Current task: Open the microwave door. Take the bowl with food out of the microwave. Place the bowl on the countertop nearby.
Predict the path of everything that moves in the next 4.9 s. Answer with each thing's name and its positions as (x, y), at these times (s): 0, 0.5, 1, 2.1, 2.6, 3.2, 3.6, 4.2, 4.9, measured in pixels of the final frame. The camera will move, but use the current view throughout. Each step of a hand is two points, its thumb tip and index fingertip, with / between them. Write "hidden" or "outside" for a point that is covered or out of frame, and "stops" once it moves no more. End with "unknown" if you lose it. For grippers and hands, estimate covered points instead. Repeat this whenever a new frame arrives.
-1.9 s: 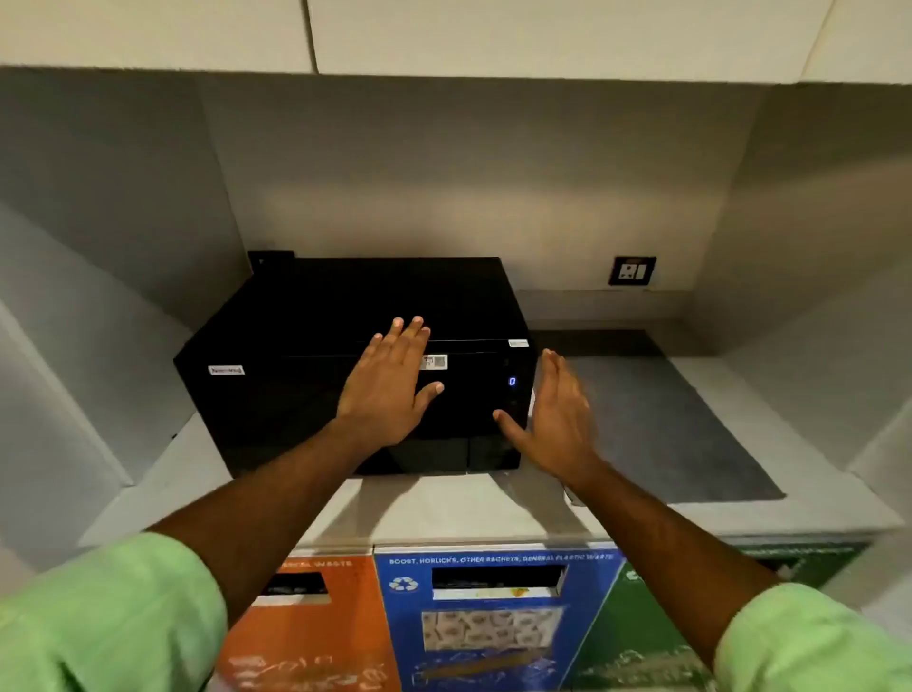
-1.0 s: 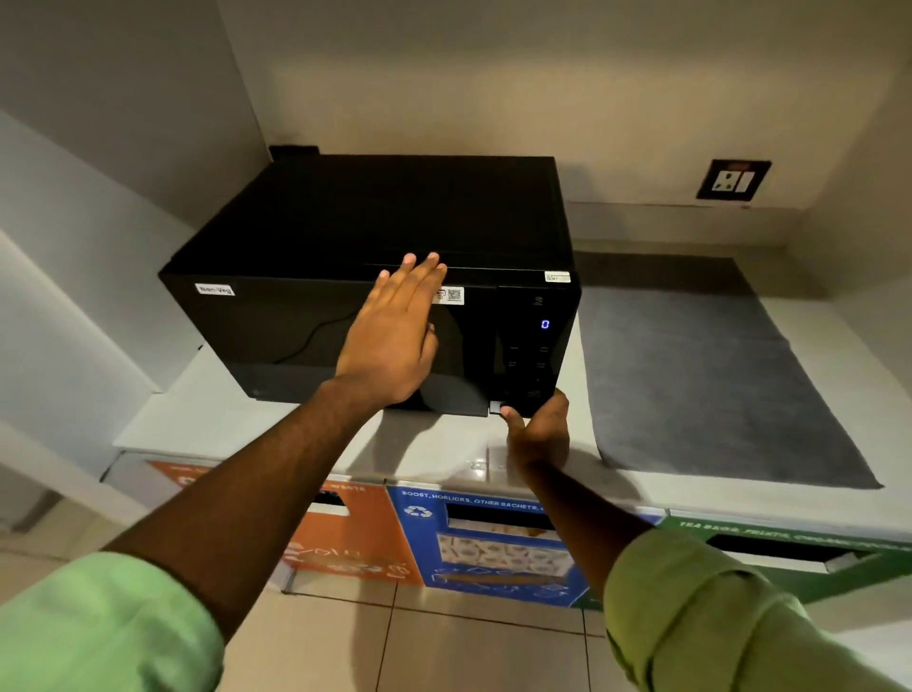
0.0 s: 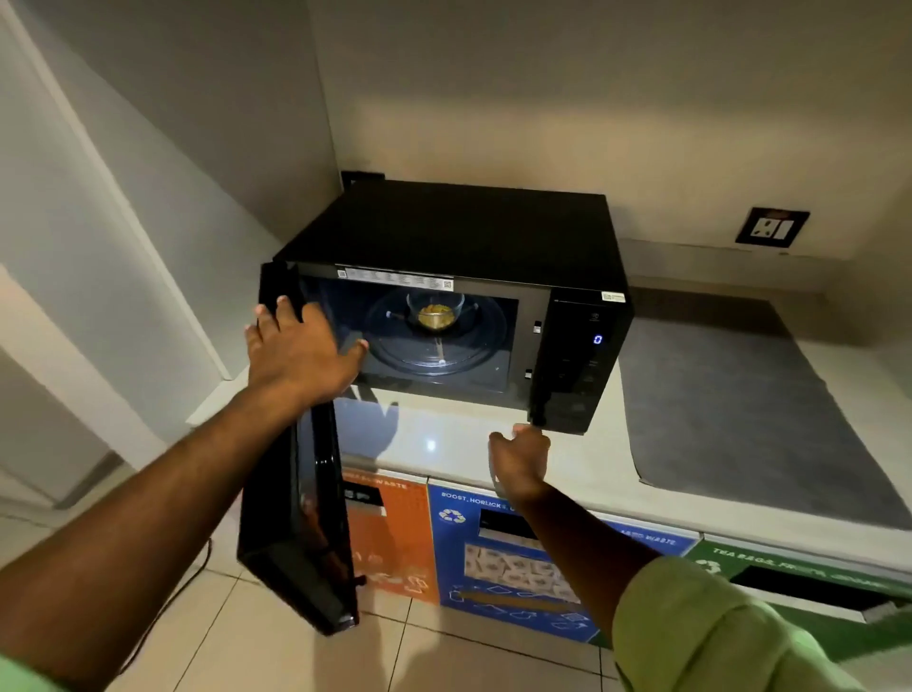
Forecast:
black microwave door: (292, 454) (178, 468) (213, 416) stops
small glass bowl with yellow food: (436, 311) (436, 311) (436, 311) (436, 307) (441, 325) (460, 374) (558, 451) (735, 443) (732, 403)
left hand: (358, 339)/(308, 304) (291, 360)/(232, 302) (367, 365)/(324, 315) (409, 296)/(416, 294) (414, 313)/(418, 303) (428, 367)/(431, 351) (532, 444)/(533, 416) (725, 424)/(716, 411) (724, 396)/(726, 392)
right hand: (491, 434)/(510, 427) (441, 370)/(438, 377) (435, 325)/(453, 323) (457, 295)/(451, 289) (463, 313)/(461, 303) (497, 363)/(494, 351) (614, 441)/(605, 425) (798, 433)/(780, 422) (780, 405)/(770, 395)

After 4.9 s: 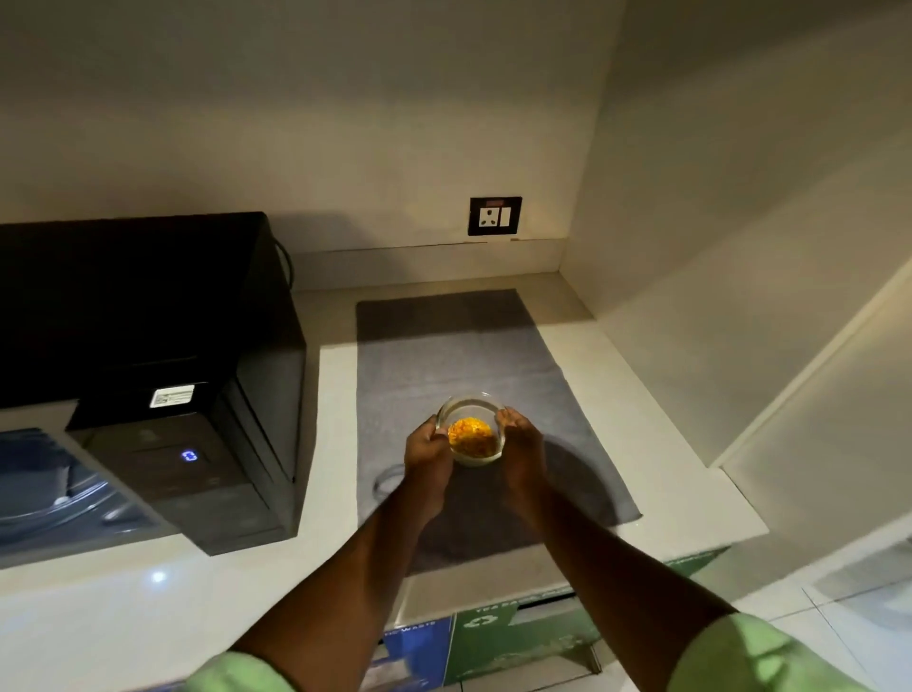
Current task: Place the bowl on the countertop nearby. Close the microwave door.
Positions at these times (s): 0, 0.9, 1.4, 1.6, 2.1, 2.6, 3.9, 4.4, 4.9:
left hand: (448, 436)/(456, 424) (408, 483)/(405, 473) (211, 650)/(229, 623) outside/(16, 667) outside outside outside outside outside
right hand: (505, 427)/(494, 419) (483, 476)/(489, 481) (242, 566)/(286, 503) (115, 577)/(180, 481) (73, 517)/(105, 410) (77, 513)/(113, 404) (126, 471)/(100, 402) (49, 480)/(105, 397) (41, 450)/(108, 393)

